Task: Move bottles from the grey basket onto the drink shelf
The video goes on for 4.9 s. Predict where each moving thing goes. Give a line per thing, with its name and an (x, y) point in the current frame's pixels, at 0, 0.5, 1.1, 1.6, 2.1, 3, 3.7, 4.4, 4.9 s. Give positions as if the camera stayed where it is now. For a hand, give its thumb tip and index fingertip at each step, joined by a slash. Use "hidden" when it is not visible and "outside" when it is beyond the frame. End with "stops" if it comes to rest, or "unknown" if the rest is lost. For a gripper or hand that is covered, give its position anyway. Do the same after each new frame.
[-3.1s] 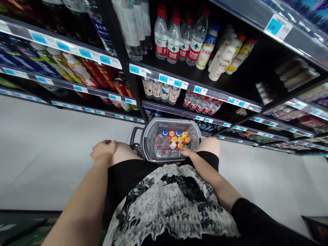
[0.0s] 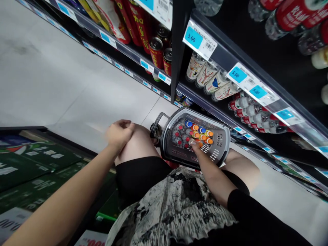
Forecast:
white bottle with purple label: (192, 143) (193, 147) (200, 147) (209, 158) (201, 169) (202, 167) stops
left hand: (133, 125)/(131, 122) (142, 127)/(138, 124) (139, 130)/(135, 127) (145, 132)/(140, 128) (149, 133)/(144, 128) (151, 132)/(146, 127) stops
right hand: (191, 144)/(193, 141) (194, 150)/(196, 147) (203, 146)/(206, 142) (218, 158)/(218, 154) (214, 162)/(214, 165) (209, 162)/(210, 155) stops

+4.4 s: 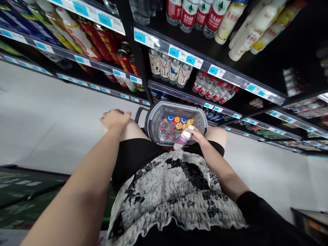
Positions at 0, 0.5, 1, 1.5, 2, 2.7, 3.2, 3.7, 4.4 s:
white bottle with purple label: (183, 138) (184, 137) (195, 126) (271, 55) (260, 51) (249, 47) (225, 31) (221, 31) (221, 31)
white drink bottle with pale label: (252, 33) (252, 33) (252, 33) (252, 33) (252, 33) (252, 33) (252, 33) (247, 36) (248, 47)
left hand: (128, 114)/(124, 114) (129, 113)/(124, 114) (127, 110)/(121, 113) (126, 110)/(121, 112) (126, 111)/(120, 113) (125, 111)/(118, 113) (121, 113)/(116, 115) (120, 111)/(117, 114) (122, 116)/(119, 116)
right hand: (186, 130)/(187, 126) (186, 128)/(186, 127) (199, 119)/(202, 118) (289, 40)/(295, 41) unknown

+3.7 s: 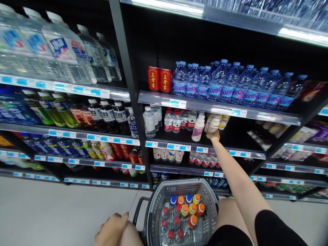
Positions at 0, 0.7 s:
white drink bottle with pale label: (213, 126) (217, 132)
right hand: (207, 132)/(214, 129) (211, 141)/(217, 137)

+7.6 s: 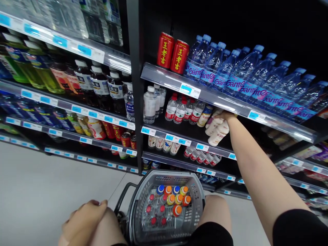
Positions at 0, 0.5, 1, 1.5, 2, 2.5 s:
white drink bottle with pale label: (219, 134) (219, 134) (219, 134) (221, 130) (221, 129) (223, 128)
left hand: (106, 202)/(98, 205) (106, 203)/(100, 203) (105, 203)/(98, 206) (103, 205)/(97, 207) (100, 208)/(92, 211) unknown
right hand: (214, 117)/(220, 116) (212, 114)/(217, 116) (228, 116)/(237, 112) (212, 138)/(218, 134) (211, 136)/(225, 133) (207, 130)/(209, 121)

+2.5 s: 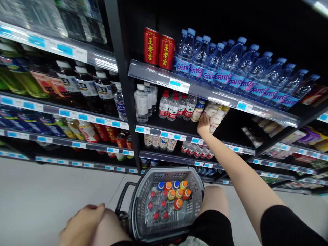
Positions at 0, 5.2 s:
right hand: (200, 124)/(201, 116) (165, 205)/(165, 204)

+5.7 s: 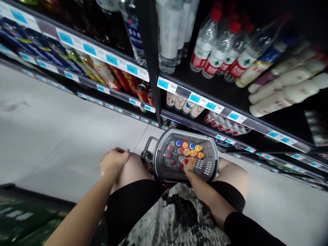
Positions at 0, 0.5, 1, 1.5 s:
clear water bottle with red cap: (184, 163) (194, 164) (211, 165) (296, 128)
left hand: (129, 151)/(125, 152) (138, 150)/(134, 151) (127, 156)/(122, 157) (121, 158)/(117, 158)

